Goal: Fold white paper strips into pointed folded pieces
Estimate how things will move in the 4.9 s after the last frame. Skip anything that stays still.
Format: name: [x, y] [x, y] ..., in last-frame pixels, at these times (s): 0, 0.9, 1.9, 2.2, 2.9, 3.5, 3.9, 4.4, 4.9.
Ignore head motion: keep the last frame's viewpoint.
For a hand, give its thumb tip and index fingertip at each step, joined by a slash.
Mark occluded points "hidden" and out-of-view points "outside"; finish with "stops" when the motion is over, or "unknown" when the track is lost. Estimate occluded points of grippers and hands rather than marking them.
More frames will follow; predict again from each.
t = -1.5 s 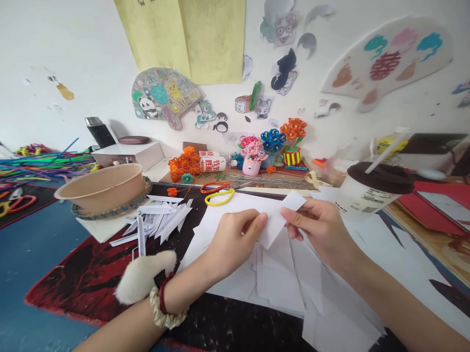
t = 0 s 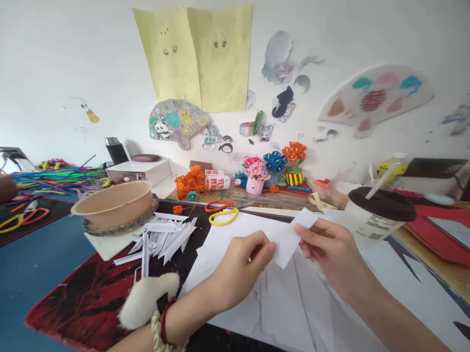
white paper strip: [294, 238] [298, 278] [233, 201] [266, 227] [274, 244] [307, 224] [284, 257] stops
left hand: [274, 243]/[264, 265] [274, 244]/[269, 256] [220, 195]/[217, 203] [252, 218]/[248, 224] [266, 242]/[266, 250] [260, 238]/[261, 249] [276, 249]/[278, 258] [281, 255]/[277, 267] [284, 258]/[281, 271]
right hand: [292, 224]/[299, 238] [273, 247]/[279, 264] [295, 224]/[306, 243] [281, 226]/[277, 228] [270, 243]/[270, 252] [314, 206]/[327, 231] [282, 239]/[304, 256] [282, 231]/[288, 247] [287, 223]/[279, 241]

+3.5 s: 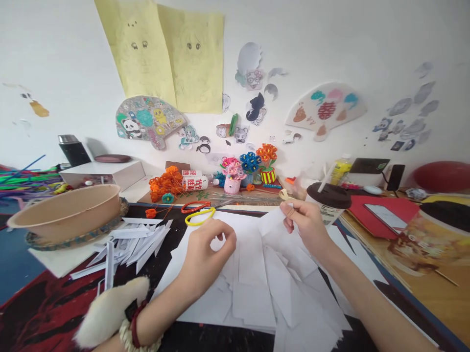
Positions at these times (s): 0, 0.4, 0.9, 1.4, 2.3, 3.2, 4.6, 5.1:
white paper strip: [273, 218] [253, 250] [254, 251] [253, 253] [247, 243] [243, 252] [243, 253] [244, 261]
left hand: [232, 234]/[233, 245] [246, 243]/[248, 252] [251, 249]/[248, 260] [253, 251]/[251, 263] [249, 245]/[242, 236] [240, 233]/[238, 248] [239, 235]/[235, 244] [237, 230]/[232, 237]
right hand: [278, 202]/[289, 223] [251, 233]/[270, 247] [251, 226]/[257, 241] [255, 219]/[250, 236] [248, 245]/[259, 261] [243, 243]/[252, 254] [246, 240]/[251, 250] [243, 236]/[241, 242]

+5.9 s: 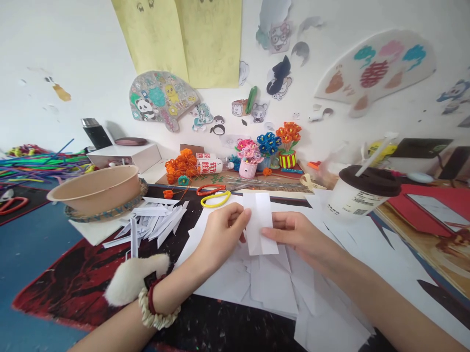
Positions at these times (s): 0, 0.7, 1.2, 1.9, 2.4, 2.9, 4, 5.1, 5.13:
white paper strip: [259, 225] [259, 230] [259, 242] [263, 241] [264, 246] [266, 248] [263, 249] [272, 250] [272, 250]
left hand: [253, 210]/[247, 227] [249, 205]/[244, 226] [254, 210]/[251, 226] [255, 214]/[254, 217] [256, 220]/[255, 221] [254, 225]/[267, 217] [256, 213]/[257, 223] stops
right hand: [262, 234]/[249, 225] [257, 244]/[243, 236] [261, 225]/[261, 234] [265, 217]/[276, 239] [263, 222]/[265, 242] [266, 218]/[276, 243] [257, 243]/[262, 250] [262, 233]/[280, 252] [261, 232]/[279, 252]

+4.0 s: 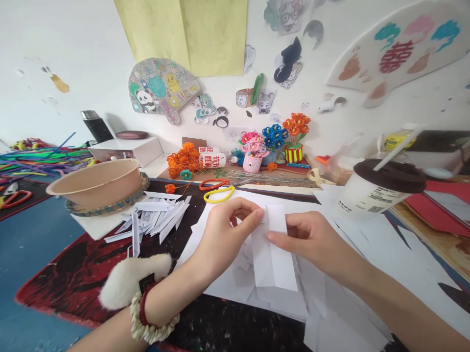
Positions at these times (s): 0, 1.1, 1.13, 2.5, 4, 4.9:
white paper strip: [271, 248] [281, 249] [281, 249] [283, 251] [267, 184] [282, 202]
left hand: [263, 210]/[264, 220] [267, 212]/[266, 222] [266, 212]/[266, 223] [264, 215]/[257, 234] [252, 195]/[244, 206] [260, 225]/[271, 226]
right hand: [265, 242]/[270, 249] [269, 230]/[289, 251] [269, 230]/[288, 251] [270, 232]/[308, 246] [276, 208]/[270, 209] [279, 219]/[282, 231]

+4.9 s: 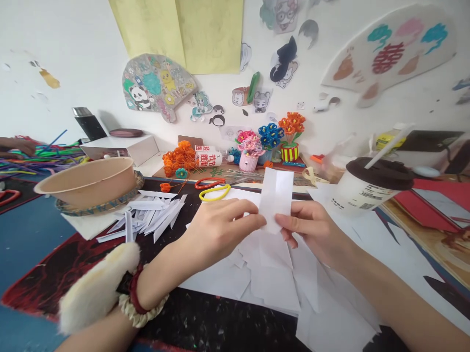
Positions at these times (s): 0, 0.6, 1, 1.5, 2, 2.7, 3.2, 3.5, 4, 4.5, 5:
white paper strip: [275, 199] [262, 195] [264, 195] [271, 194] [273, 193] [270, 194] [272, 196] [272, 197] [268, 197] stops
left hand: [254, 222]/[264, 223] [261, 220]/[254, 213] [257, 208]/[251, 199] [258, 211]/[258, 228] [265, 216]/[258, 226] [264, 216]/[254, 230] [263, 215]/[259, 226] [261, 213]/[257, 227] [264, 216]/[257, 232] [260, 214]/[253, 232] [261, 214]/[250, 234]
right hand: [272, 216]/[276, 228] [266, 215]/[270, 230] [266, 219]/[266, 225] [264, 223]/[257, 223] [265, 222]/[261, 224] [266, 220]/[269, 233] [264, 224]/[265, 229] [264, 226]/[265, 230] [262, 225]/[262, 229] [260, 230]/[261, 237] [259, 228]/[259, 230]

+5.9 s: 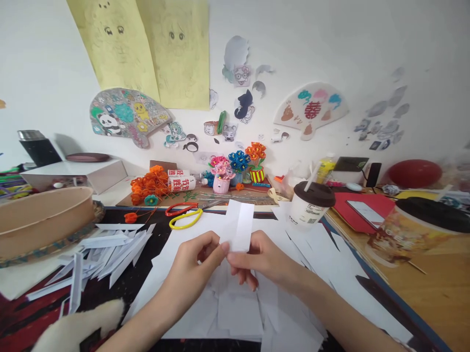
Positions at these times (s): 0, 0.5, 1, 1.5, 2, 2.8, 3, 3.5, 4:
white paper strip: [236, 227] [229, 229] [236, 240] [232, 257] [227, 263] [230, 264] [231, 263] [231, 276] [232, 258]
left hand: [231, 242]/[220, 262] [228, 236]/[215, 259] [233, 242]/[221, 272] [229, 240]/[218, 255] [218, 239]/[217, 242] [214, 248]/[231, 246] [215, 249]/[229, 245] [230, 243]/[226, 249] [221, 236]/[220, 243]
right hand: [226, 258]/[233, 272] [231, 238]/[234, 268] [237, 224]/[241, 242] [229, 238]/[233, 253] [228, 241]/[235, 263] [232, 236]/[240, 260] [231, 236]/[237, 259] [230, 239]/[244, 263] [226, 250]/[242, 265]

